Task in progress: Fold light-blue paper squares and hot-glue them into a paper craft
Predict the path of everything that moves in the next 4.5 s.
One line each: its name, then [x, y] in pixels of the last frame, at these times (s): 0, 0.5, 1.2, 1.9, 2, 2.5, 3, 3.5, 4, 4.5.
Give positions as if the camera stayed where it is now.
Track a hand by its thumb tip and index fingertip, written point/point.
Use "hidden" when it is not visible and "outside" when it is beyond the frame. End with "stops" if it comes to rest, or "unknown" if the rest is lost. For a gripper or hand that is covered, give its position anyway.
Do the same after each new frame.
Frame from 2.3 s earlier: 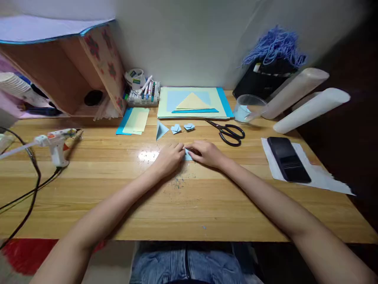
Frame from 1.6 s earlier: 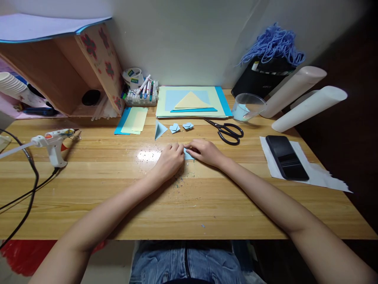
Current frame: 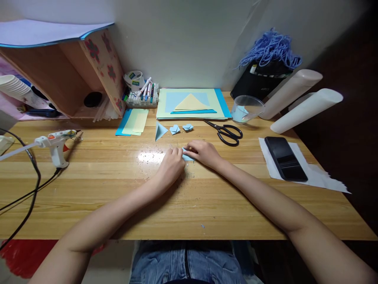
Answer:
light-blue folded paper: [187, 156] [186, 154] [186, 154] [185, 147] stops
left hand: [178, 159]/[179, 157] [180, 152]/[178, 152] [184, 151]/[181, 154] [178, 148]/[183, 149] [178, 149]/[183, 147] [184, 154]/[182, 156] [185, 153]/[181, 154] [183, 150]/[179, 152] [183, 150]/[178, 153] [183, 150]/[186, 147]
right hand: [184, 153]/[187, 152] [184, 155]/[187, 151] [188, 149]/[189, 152] [190, 148]/[189, 148] [190, 148]/[189, 149] [188, 153]/[188, 153] [189, 152]/[190, 154] [188, 149]/[192, 151] [188, 150]/[192, 151] [192, 150]/[191, 149]

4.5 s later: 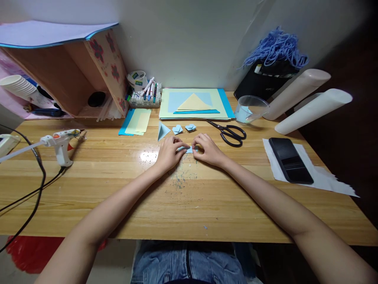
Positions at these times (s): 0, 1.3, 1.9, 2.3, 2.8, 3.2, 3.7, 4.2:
right hand: [194, 150]/[193, 149] [198, 151]/[197, 157] [194, 154]/[190, 150] stops

